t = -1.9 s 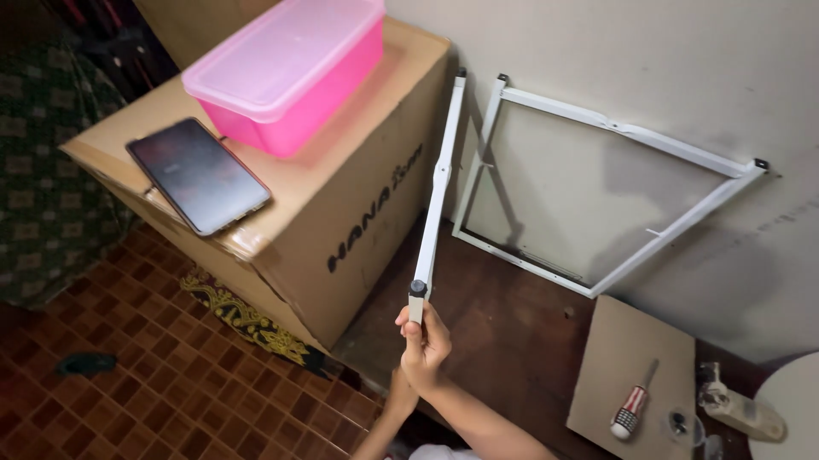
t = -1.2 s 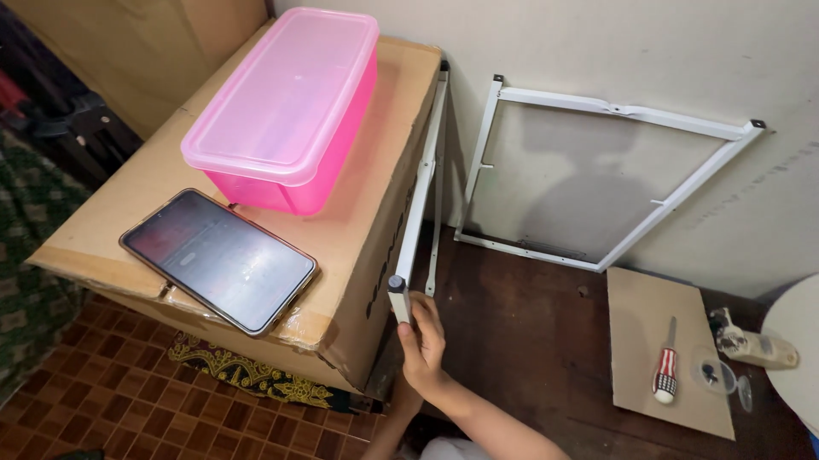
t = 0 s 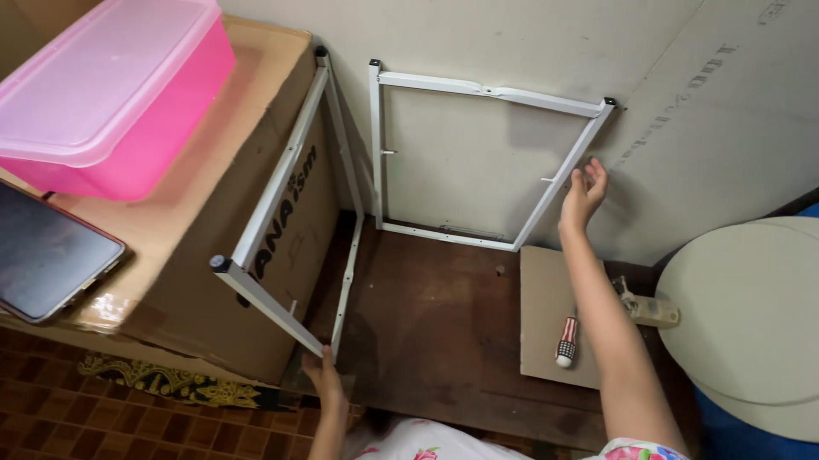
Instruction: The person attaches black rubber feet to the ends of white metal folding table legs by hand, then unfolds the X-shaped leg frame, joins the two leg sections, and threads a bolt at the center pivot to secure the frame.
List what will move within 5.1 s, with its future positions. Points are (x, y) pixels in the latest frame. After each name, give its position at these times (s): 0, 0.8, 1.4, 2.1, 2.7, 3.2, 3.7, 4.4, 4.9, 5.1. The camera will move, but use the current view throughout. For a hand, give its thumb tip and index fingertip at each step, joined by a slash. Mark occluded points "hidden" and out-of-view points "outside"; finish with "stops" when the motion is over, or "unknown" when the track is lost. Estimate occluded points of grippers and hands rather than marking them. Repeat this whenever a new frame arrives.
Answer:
white metal leg frame: (488, 91) (490, 86) (488, 138) (466, 210) (518, 191) (529, 166) (527, 163) (537, 171) (535, 174) (527, 176)
black rubber foot: hidden hidden hidden hidden hidden hidden hidden (582, 286) (458, 269) (448, 272)
left hand: (326, 341)/(301, 347) (350, 362)/(304, 379) (355, 344)/(307, 341) (365, 347)/(366, 345) (412, 313)/(409, 318) (437, 284)/(431, 289) (441, 293)/(437, 296) (451, 300)/(443, 311) (454, 297)/(449, 305) (452, 294)/(446, 303)
right hand: (578, 166)/(595, 152) (579, 140)/(572, 148) (600, 147)/(584, 157) (531, 158)/(511, 158) (636, 272)/(623, 265) (608, 331)/(609, 324) (595, 326)/(598, 324) (576, 295)/(585, 282) (477, 285)/(467, 266) (466, 279)/(447, 265)

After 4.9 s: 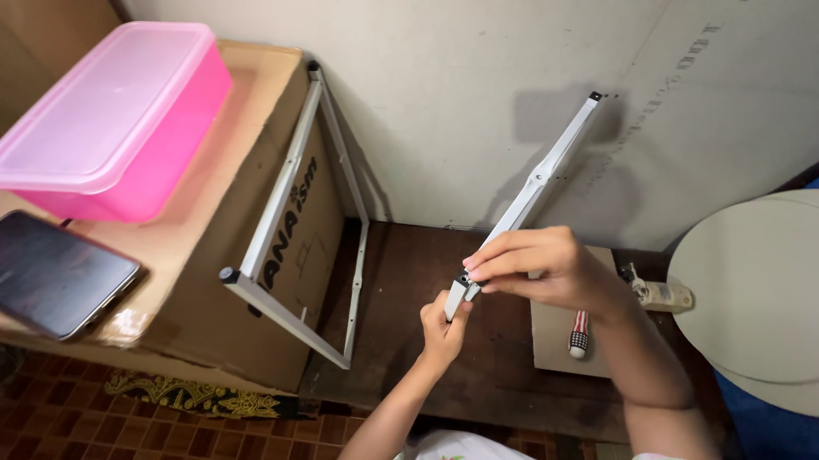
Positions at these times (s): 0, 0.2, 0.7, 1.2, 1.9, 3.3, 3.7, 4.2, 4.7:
left hand: (468, 299)/(463, 307) (465, 296)/(460, 305) (470, 299)/(465, 305) (471, 300)/(468, 305) (474, 302)/(469, 306) (451, 300)/(452, 285) (451, 299)/(484, 283) (481, 272)/(470, 253) (468, 262)/(487, 233)
right hand: (489, 289)/(477, 272) (478, 284)/(458, 272) (473, 289)/(460, 285) (471, 292)/(469, 277) (483, 295)/(466, 290) (475, 219)/(478, 233) stops

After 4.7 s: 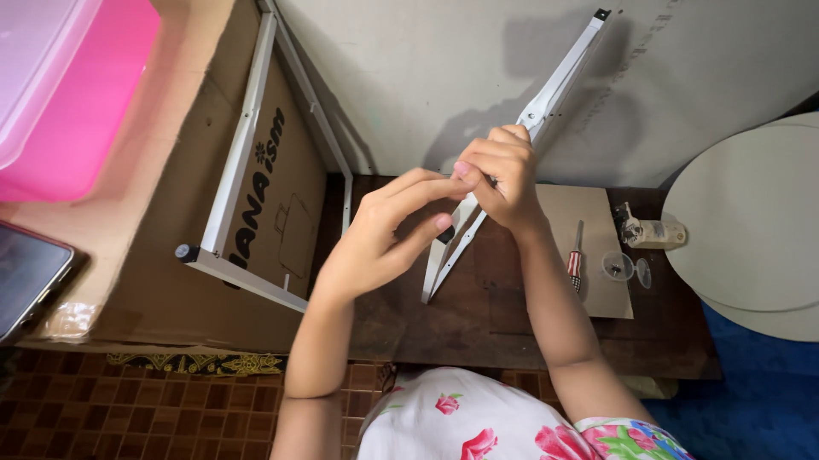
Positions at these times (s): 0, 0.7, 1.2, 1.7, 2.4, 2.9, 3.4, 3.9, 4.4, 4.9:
black rubber foot: (445, 235) (444, 232) (437, 234) (435, 233) (430, 225) (427, 219) (424, 223) (433, 220) stops
left hand: (448, 217)/(467, 183) (455, 245)/(468, 184) (424, 225)/(417, 214) (416, 250)/(460, 220) (450, 225)/(468, 205) (397, 214)/(391, 178) (418, 229)/(407, 211) (443, 227)/(446, 205) (400, 228)/(410, 191) (424, 217)/(433, 208)

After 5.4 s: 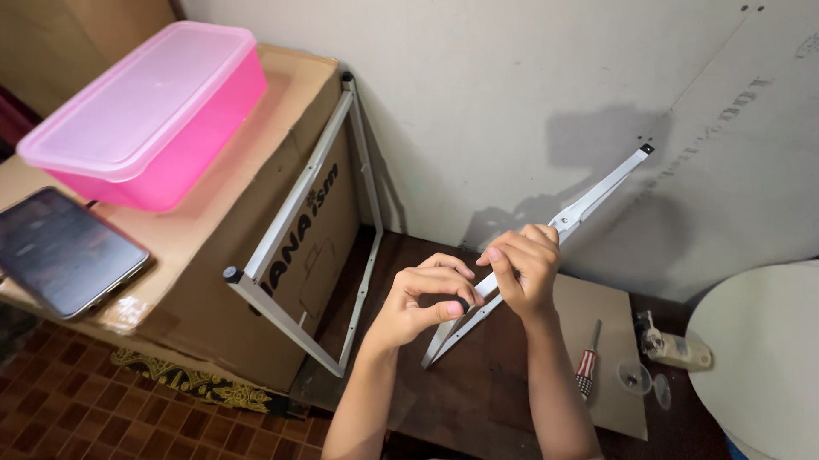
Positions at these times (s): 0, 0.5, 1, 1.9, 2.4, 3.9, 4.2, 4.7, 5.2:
white metal leg frame: (563, 221) (561, 221) (565, 225) (552, 218) (523, 237) (452, 204) (450, 188) (435, 183) (456, 200)
black rubber foot: (461, 305) (461, 310) (460, 312) (458, 316) (391, 355) (400, 104) (404, 97) (394, 96) hidden
left hand: (463, 312)/(469, 305) (457, 315)/(471, 315) (472, 293)/(472, 294) (470, 308)/(461, 305) (390, 375)/(387, 343) (413, 103)/(401, 86) (437, 128)/(405, 91) (554, 352)/(549, 297) (520, 325)/(515, 314)
right hand: (492, 244)/(489, 262) (491, 250)/(489, 266) (487, 248)/(490, 267) (573, 207)/(587, 193) (566, 227)/(565, 212) (504, 371)/(504, 350) (490, 354)/(490, 334) (477, 347)/(478, 332) (494, 371)/(497, 347)

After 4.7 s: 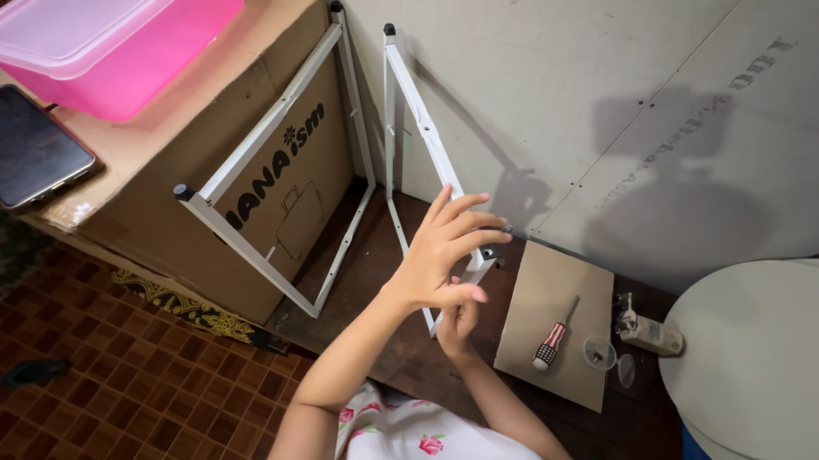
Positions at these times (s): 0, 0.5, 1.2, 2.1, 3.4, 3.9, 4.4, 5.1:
white metal leg frame: (426, 129) (422, 135) (424, 132) (427, 134) (404, 131) (405, 129) (411, 130) (415, 131)
black rubber foot: (389, 29) hidden hidden hidden (361, 26) (364, 26) (373, 25) (378, 25)
black rubber foot: hidden hidden hidden (621, 303) (456, 265) (461, 262) (464, 263) (465, 269)
left hand: (494, 294)/(501, 242) (474, 270)/(469, 258) (461, 267)/(459, 264) (479, 270)/(481, 264) (470, 264)/(469, 253) (471, 262)/(475, 245) stops
right hand: (449, 298)/(452, 284) (458, 320)/(464, 298) (598, 354)/(610, 355) (626, 302)/(624, 296) (473, 273)/(461, 263) (474, 271)/(460, 261) (474, 273)/(461, 268) (470, 280)/(461, 273)

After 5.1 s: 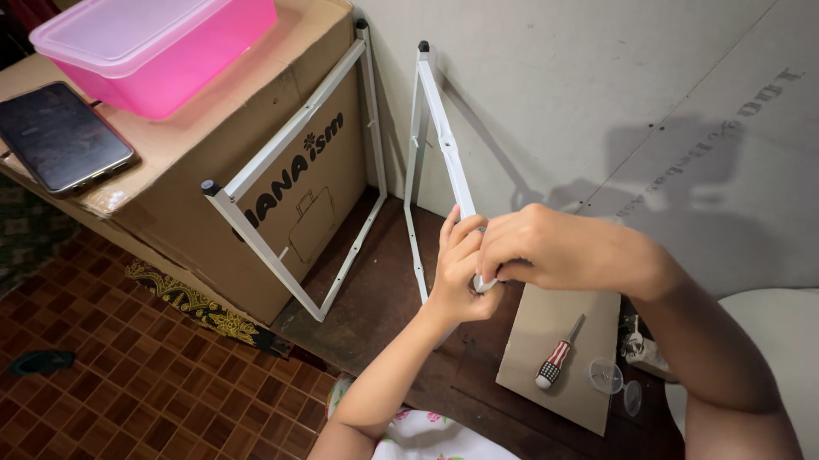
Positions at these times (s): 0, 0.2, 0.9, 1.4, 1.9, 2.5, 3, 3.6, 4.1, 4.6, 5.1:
right hand: (496, 289)/(488, 281) (490, 284)/(487, 273) (500, 282)/(487, 269) (500, 262)/(507, 250) (485, 264)/(506, 258) (482, 268)/(509, 260) (495, 280)/(505, 266) (507, 284)/(489, 276) (487, 266)/(511, 265) (495, 284)/(498, 275) (501, 287)/(490, 277)

